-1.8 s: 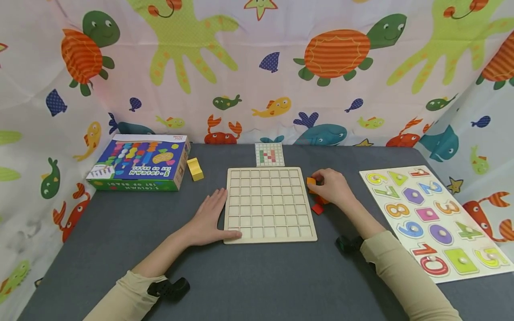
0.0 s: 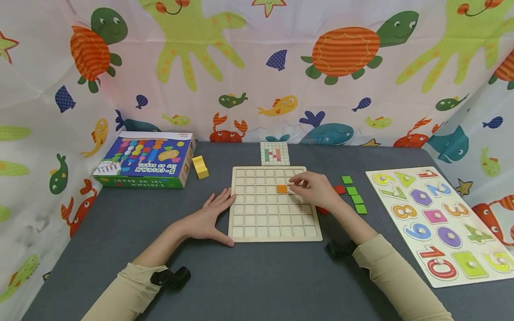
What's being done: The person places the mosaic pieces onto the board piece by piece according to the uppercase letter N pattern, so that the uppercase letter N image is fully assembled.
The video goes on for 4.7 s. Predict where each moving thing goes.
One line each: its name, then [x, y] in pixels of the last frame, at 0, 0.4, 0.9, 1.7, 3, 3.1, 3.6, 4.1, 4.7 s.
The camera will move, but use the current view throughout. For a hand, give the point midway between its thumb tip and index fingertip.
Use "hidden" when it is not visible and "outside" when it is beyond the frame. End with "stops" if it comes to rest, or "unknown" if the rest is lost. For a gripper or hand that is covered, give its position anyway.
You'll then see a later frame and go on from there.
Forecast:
orange mosaic tile: hidden [323, 189] [322, 190] [287, 193] [284, 198] stops
orange mosaic tile: [333, 200] [333, 200] hidden hidden hidden hidden [335, 200] [322, 197] [289, 207]
right hand: [292, 185] [321, 189] [323, 189] [292, 195] [315, 195] [325, 196] [335, 199] [322, 197] [292, 211]

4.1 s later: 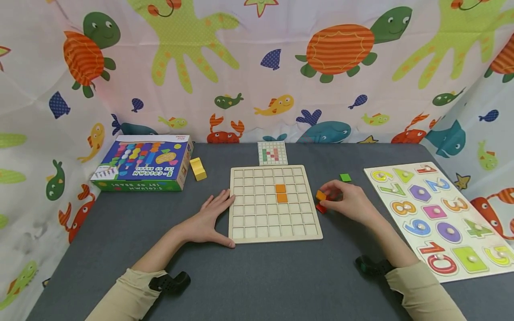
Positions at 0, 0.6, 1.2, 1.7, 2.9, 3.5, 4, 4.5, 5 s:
orange mosaic tile: [320, 195] [287, 207] stops
red mosaic tile: [321, 209] hidden hidden [321, 207] [322, 205] [288, 216] stops
right hand: [321, 196] [291, 211] [287, 208] [320, 202] [326, 206] [295, 217] [290, 218] [317, 208] [340, 205]

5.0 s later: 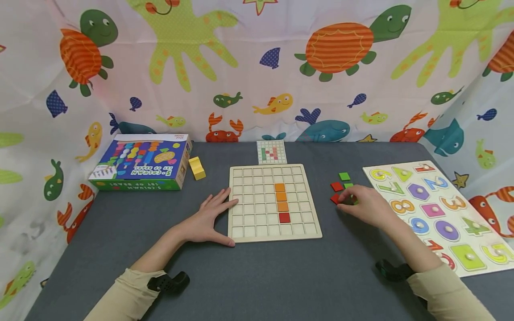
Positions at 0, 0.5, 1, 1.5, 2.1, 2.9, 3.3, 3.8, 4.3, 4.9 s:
red mosaic tile: [336, 199] [331, 198] [294, 197] [272, 206] stops
red mosaic tile: [337, 186] [337, 186] [337, 186] [337, 186] [337, 186] [336, 187] [334, 186] [322, 184] [284, 189] [261, 198]
right hand: [339, 204] [334, 201] [298, 199] [276, 209] [276, 204] [336, 184] [333, 185] [321, 183] [286, 188] [261, 198]

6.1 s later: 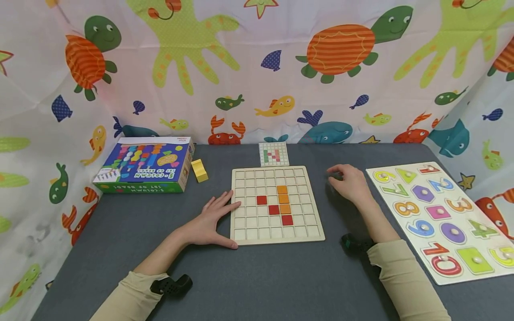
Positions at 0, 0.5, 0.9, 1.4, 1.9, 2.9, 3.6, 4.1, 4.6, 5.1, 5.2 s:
green mosaic tile: hidden [342, 178] [331, 182] [309, 181] [276, 189] [250, 191] stops
green mosaic tile: [353, 189] [353, 189] [353, 189] [353, 189] [353, 189] [353, 189] [353, 189] [353, 187] [336, 188] [329, 188] [324, 187]
right hand: [329, 175] [337, 177] [332, 180] [310, 181] [278, 189] [252, 191] [299, 185] [343, 184] [333, 187] [329, 186] [324, 185]

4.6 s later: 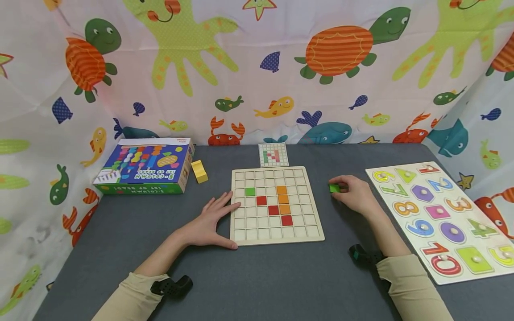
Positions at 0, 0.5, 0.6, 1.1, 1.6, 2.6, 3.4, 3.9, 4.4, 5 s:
green mosaic tile: [335, 188] [329, 188] [323, 187] [288, 192] [258, 199] [250, 200] stops
green mosaic tile: [357, 198] [357, 198] [357, 198] [357, 198] [357, 198] [357, 198] [355, 196] [342, 198] [328, 195] [274, 203]
right hand: [332, 187] [328, 186] [323, 186] [289, 192] [259, 200] [268, 197] [343, 193] [340, 196] [328, 194] [275, 204]

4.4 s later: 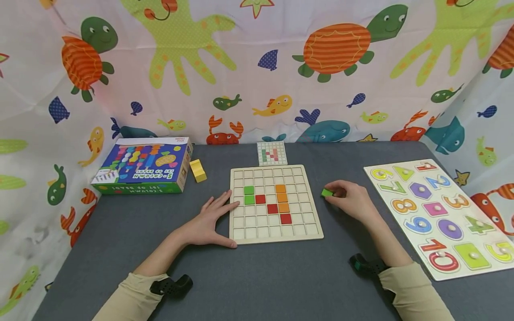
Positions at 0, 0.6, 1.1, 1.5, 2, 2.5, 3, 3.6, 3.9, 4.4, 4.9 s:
green mosaic tile: [327, 193] [273, 202] [252, 209] stops
green mosaic tile: [356, 207] [356, 207] [356, 207] [356, 207] [356, 207] [356, 207] [356, 206] [343, 206] [338, 206] [313, 205] [283, 209]
right hand: [326, 192] [274, 202] [254, 210] [253, 211] [256, 209] [293, 205] [344, 203] [341, 205] [335, 204] [311, 204] [282, 209]

